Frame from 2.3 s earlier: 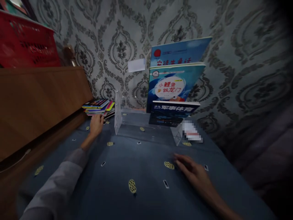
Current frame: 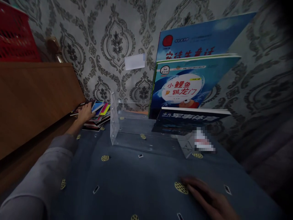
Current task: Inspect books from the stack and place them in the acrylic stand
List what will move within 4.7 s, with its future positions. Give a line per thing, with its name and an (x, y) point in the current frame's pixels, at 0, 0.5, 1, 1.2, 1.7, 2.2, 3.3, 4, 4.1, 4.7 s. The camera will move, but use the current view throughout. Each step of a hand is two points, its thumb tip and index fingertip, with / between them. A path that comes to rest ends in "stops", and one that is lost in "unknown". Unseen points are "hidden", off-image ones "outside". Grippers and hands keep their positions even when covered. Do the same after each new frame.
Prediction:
magenta and black book with purple starburst cover: (88, 108) (85, 111) (83, 114) (82, 116) (81, 161) (84, 154) (121, 188) (166, 218) (167, 218) (170, 219)
right hand: (185, 185)/(181, 186) (186, 185)/(178, 182) (185, 187)/(179, 187) (184, 187)/(179, 188) (183, 190)/(178, 189) (184, 190)/(175, 186) (183, 194)/(173, 186) (188, 189)/(179, 174) (188, 189)/(179, 174) (180, 194)/(171, 176)

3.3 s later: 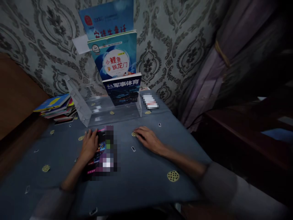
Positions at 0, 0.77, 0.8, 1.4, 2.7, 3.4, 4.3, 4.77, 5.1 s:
magenta and black book with purple starburst cover: (101, 151) (124, 150) (125, 150) (127, 150) stops
left hand: (96, 135)/(97, 130) (118, 133)/(119, 127) (118, 133)/(119, 127) (118, 137)/(119, 130) (121, 136)/(121, 127) (126, 137)/(128, 127) (133, 135)/(136, 127) (133, 133)/(138, 126) (131, 132)/(138, 126)
right hand: (136, 135)/(132, 134) (139, 131)/(135, 127) (139, 131)/(135, 126) (136, 137)/(132, 129) (133, 136)/(131, 128) (133, 136)/(130, 128) (135, 137)/(132, 132) (135, 138)/(132, 132) (136, 140)/(132, 136)

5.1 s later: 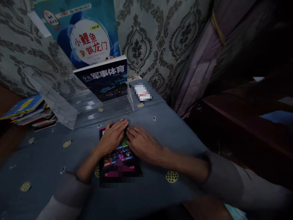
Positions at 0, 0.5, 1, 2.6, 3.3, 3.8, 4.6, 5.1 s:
magenta and black book with purple starburst cover: (119, 153) (118, 153) (118, 154) (116, 151) (116, 152) (116, 146) (115, 150) (113, 147)
left hand: (123, 131)/(130, 123) (123, 132)/(130, 124) (123, 131)/(129, 123) (127, 148)/(136, 138) (128, 160)/(138, 150) (128, 153)/(138, 144) (134, 173)/(144, 160) (136, 180)/(140, 163)
right hand: (128, 140)/(124, 135) (127, 137)/(123, 130) (128, 136)/(124, 131) (134, 160)/(127, 149) (138, 178)/(129, 160) (137, 164)/(133, 159) (139, 161)/(141, 165) (141, 170)/(131, 164)

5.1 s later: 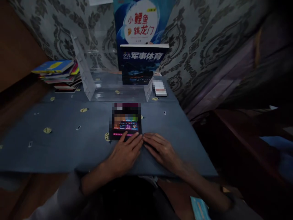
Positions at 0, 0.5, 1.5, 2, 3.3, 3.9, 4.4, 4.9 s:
magenta and black book with purple starburst cover: (126, 122) (124, 122) (122, 124) (122, 123) (130, 148) (131, 150) (130, 119) (128, 127)
left hand: (140, 151)/(144, 141) (139, 153)/(142, 142) (110, 152)/(114, 141) (110, 152)/(114, 142) (120, 169)/(125, 158) (108, 156)/(114, 136) (113, 111)/(113, 104) (114, 119)/(115, 112)
right hand: (146, 144)/(139, 139) (142, 146)/(133, 137) (137, 147)/(128, 141) (111, 147)/(104, 138) (118, 134)/(111, 123) (151, 140)/(137, 137) (143, 125)/(141, 127) (137, 127)/(134, 119)

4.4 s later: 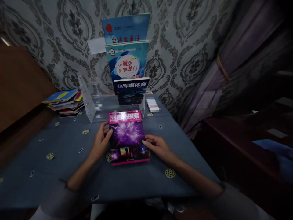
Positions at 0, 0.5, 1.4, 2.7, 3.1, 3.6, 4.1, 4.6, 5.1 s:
magenta and black book with purple starburst cover: (128, 137) (128, 145) (128, 145) (128, 147) (129, 147) (129, 147) (128, 148) (127, 146) (127, 145)
left hand: (112, 130)/(112, 124) (114, 138)/(115, 130) (115, 134)/(116, 128) (132, 131)/(136, 125) (133, 129)/(140, 124) (133, 129)/(139, 125) (134, 129)/(138, 125) (134, 133)/(139, 129) (137, 147)/(144, 142)
right hand: (140, 141)/(139, 143) (136, 144)/(132, 136) (131, 136)/(130, 127) (133, 135)/(131, 127) (134, 134)/(131, 130) (134, 135)/(131, 128) (134, 136)/(132, 128) (136, 141)/(133, 133) (142, 157)/(137, 147)

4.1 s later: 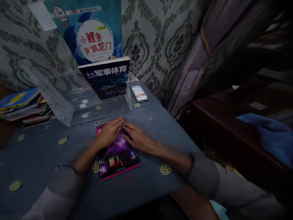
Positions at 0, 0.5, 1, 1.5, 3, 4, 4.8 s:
magenta and black book with purple starburst cover: (117, 150) (116, 148) (115, 148) (114, 150) (111, 153) (117, 152) (110, 154)
left hand: (121, 127)/(126, 120) (122, 131)/(128, 124) (126, 147)/(134, 139) (133, 175)/(140, 161) (105, 201)/(111, 190) (105, 180)/(107, 170) (133, 161)/(129, 148)
right hand: (123, 135)/(120, 126) (125, 141)/(120, 131) (134, 159)/(126, 148) (144, 183)/(133, 175) (96, 198)/(90, 184) (126, 126)/(121, 125) (132, 132)/(134, 141)

